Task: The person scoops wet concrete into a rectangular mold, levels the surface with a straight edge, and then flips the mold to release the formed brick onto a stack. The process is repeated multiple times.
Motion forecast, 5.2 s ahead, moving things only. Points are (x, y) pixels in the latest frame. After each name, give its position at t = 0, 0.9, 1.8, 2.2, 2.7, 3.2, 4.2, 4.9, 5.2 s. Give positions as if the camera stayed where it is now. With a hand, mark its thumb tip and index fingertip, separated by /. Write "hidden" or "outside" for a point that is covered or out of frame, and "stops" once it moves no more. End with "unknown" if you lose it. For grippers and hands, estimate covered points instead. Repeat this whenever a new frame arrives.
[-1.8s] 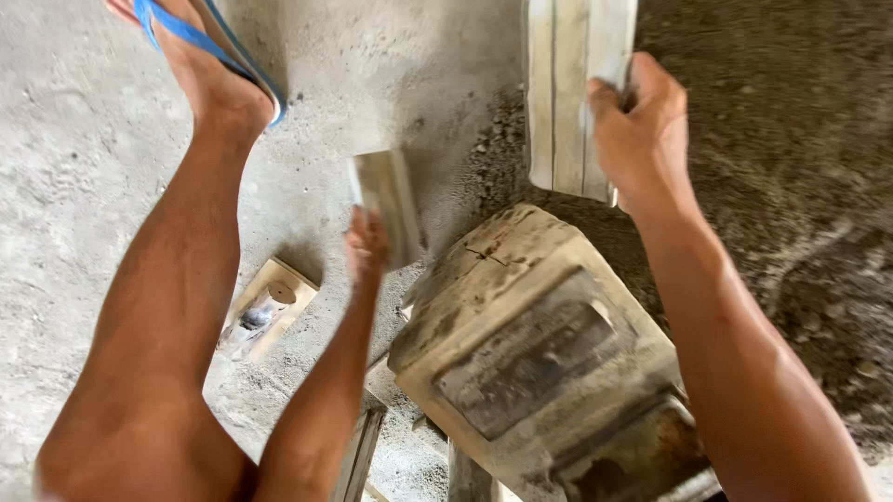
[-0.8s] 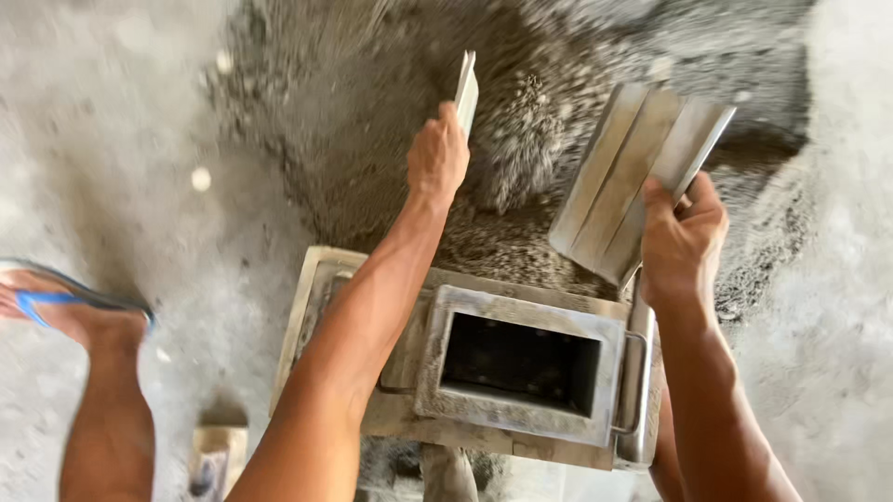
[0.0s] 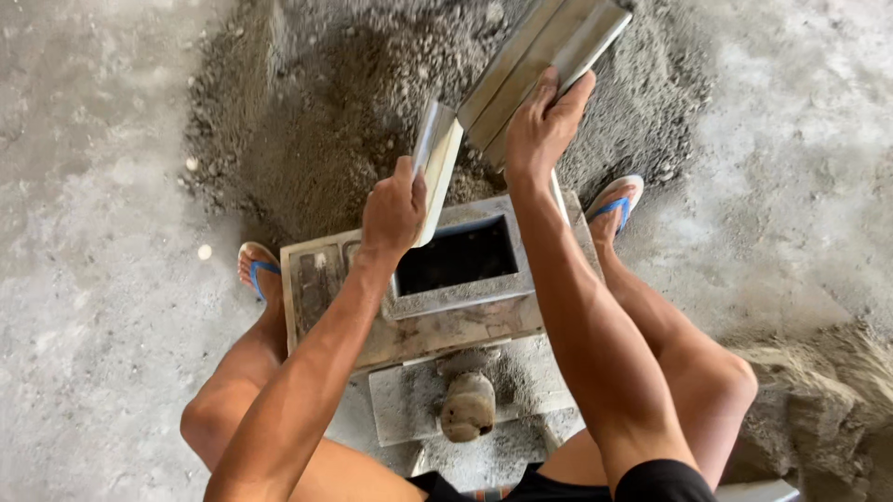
smaller pale metal scraper plate: (435, 170) (453, 88) (437, 208) (433, 131) (437, 165) (422, 230) (414, 314) (426, 309) (456, 314)
wider grey ribbed metal scraper plate: (541, 77) (491, 230) (509, 219) (499, 265) (483, 200) (522, 183) (450, 294) (427, 302) (445, 271)
left hand: (421, 179)/(416, 182) (437, 104)/(442, 101) (427, 242)/(426, 243) (414, 164)/(412, 161) (415, 205)/(414, 206) (410, 248)/(411, 253) (460, 326)/(463, 316) (469, 335)/(471, 332) (466, 333)/(472, 320)
right hand: (552, 82)/(581, 68) (504, 230)/(506, 236) (521, 211)/(532, 199) (512, 257)/(521, 261) (492, 203)/(503, 203) (538, 176)/(537, 179) (460, 294)/(442, 294) (460, 308)/(446, 301) (485, 275)/(478, 280)

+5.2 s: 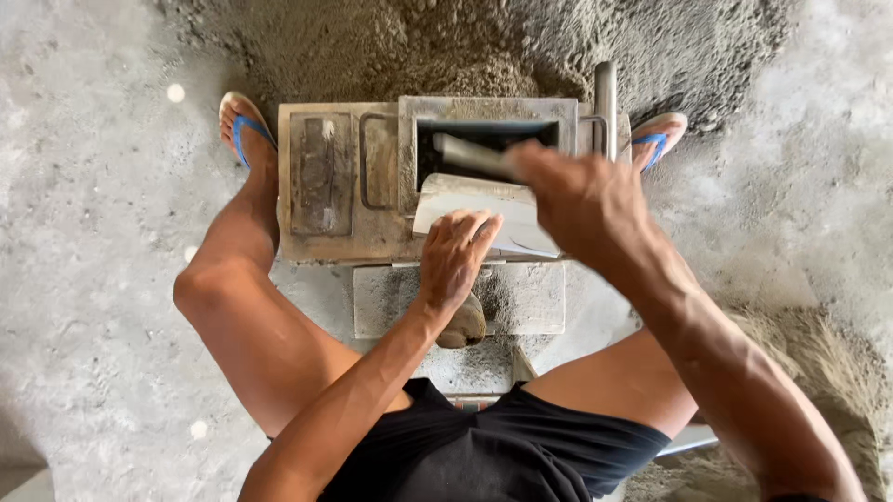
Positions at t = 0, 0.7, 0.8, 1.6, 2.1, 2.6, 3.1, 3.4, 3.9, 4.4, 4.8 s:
smaller pale metal scraper plate: (481, 216) (396, 160) (405, 154) (554, 179) (515, 165) (516, 153) outside outside outside (426, 17) outside
wider grey ribbed metal scraper plate: (495, 162) (535, 161) (521, 221) (525, 224) (511, 212) (512, 211) outside outside outside (534, 19) outside
left hand: (487, 238)/(497, 227) (383, 187)/(388, 179) (383, 181)/(389, 167) (517, 189)/(509, 192) (475, 177)/(463, 188) (464, 161)/(464, 175) outside outside (417, 3)/(412, 7) (429, 42)/(433, 58) outside/(433, 10)
right hand: (542, 175)/(531, 180) (575, 174)/(557, 162) (526, 228)/(514, 213) (516, 239)/(505, 233) (509, 232)/(497, 221) (510, 231)/(495, 226) outside outside outside/(566, 0) (538, 42)/(527, 60) (567, 38)/(559, 43)

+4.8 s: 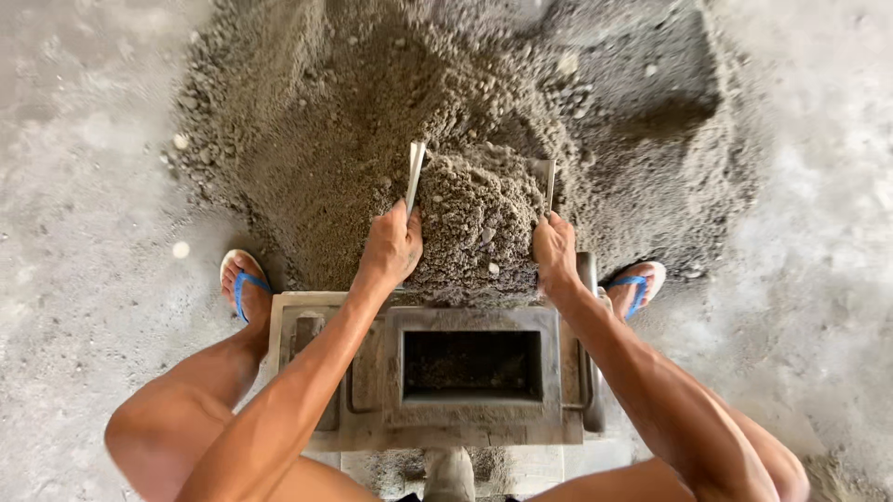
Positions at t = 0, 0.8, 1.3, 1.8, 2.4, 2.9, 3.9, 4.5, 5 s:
smaller pale metal scraper plate: (414, 184) (451, 278) (463, 367) (432, 224) (393, 203) (376, 335) (489, 366) (408, 345) (458, 351)
wider grey ribbed metal scraper plate: (547, 192) (564, 307) (514, 493) (536, 295) (444, 267) (461, 350) (483, 401) (512, 345) (511, 477)
left hand: (413, 220)/(416, 233) (428, 292)/(426, 283) (426, 361)/(436, 360) (425, 235)/(422, 224) (387, 219)/(378, 219) (377, 371)/(359, 346) (453, 377)/(484, 363) (408, 394)/(395, 357) (426, 375)/(448, 343)
right hand: (544, 232)/(538, 230) (584, 332)/(567, 341) (541, 470)/(526, 470) (556, 301)/(572, 312) (459, 276)/(470, 277) (506, 345)/(468, 339) (529, 402)/(517, 402) (551, 370)/(524, 350) (543, 448)/(529, 436)

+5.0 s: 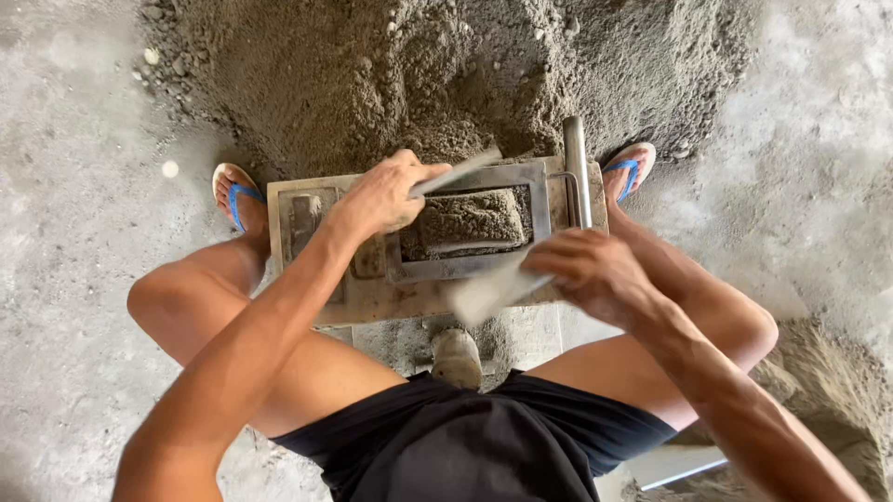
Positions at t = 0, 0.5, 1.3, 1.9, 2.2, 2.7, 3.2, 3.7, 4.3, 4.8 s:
smaller pale metal scraper plate: (446, 176) (307, 225) (416, 73) (424, 108) stops
wider grey ribbed metal scraper plate: (505, 286) (648, 197) (482, 73) (505, 101) stops
wooden tamper block with handle: hidden hidden hidden hidden hidden (250, 405) (245, 343) outside (475, 210) (476, 212)
steel pipe: (578, 181) (578, 181) (578, 181) (578, 181) (578, 181) hidden hidden hidden (575, 198) (620, 181)
left hand: (419, 211)/(438, 184) (312, 258)/(295, 231) (409, 112)/(402, 102) (357, 212)/(361, 229) (348, 202)/(342, 210) (211, 350)/(189, 356) (271, 328)/(259, 321) (57, 346)/(21, 294) (521, 245)/(501, 197) (525, 248)/(498, 202)
right hand: (533, 262)/(520, 255) (651, 229)/(658, 249) (496, 109)/(512, 78) (569, 187)/(561, 193) (573, 188)/(562, 202) (252, 202)/(244, 204) (251, 338)/(254, 326) (457, 191)/(460, 180) (569, 197)/(583, 197) (617, 180)/(613, 184)

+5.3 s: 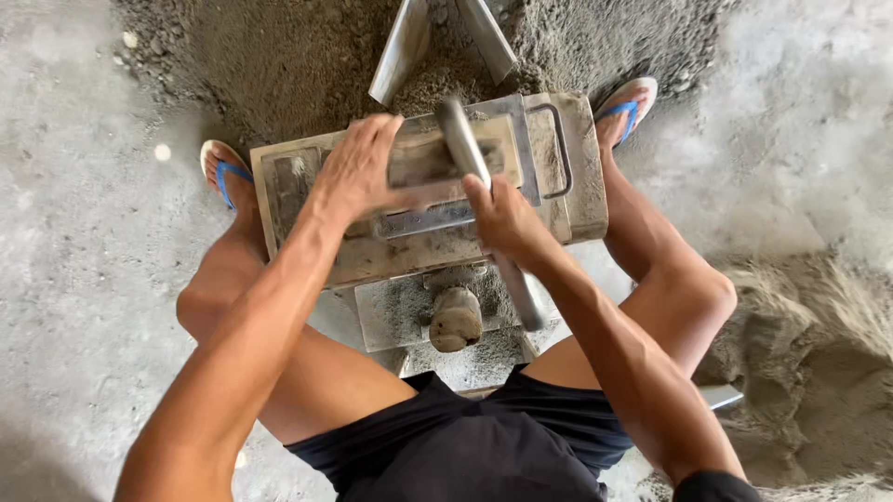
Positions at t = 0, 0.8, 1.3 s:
steel pipe: (488, 212) (536, 106) (523, 95)
left hand: (440, 213)/(415, 132) (411, 226)/(395, 151) (415, 234)/(389, 149)
right hand: (471, 172)/(481, 196) (483, 145)/(480, 164) (480, 158)/(484, 151)

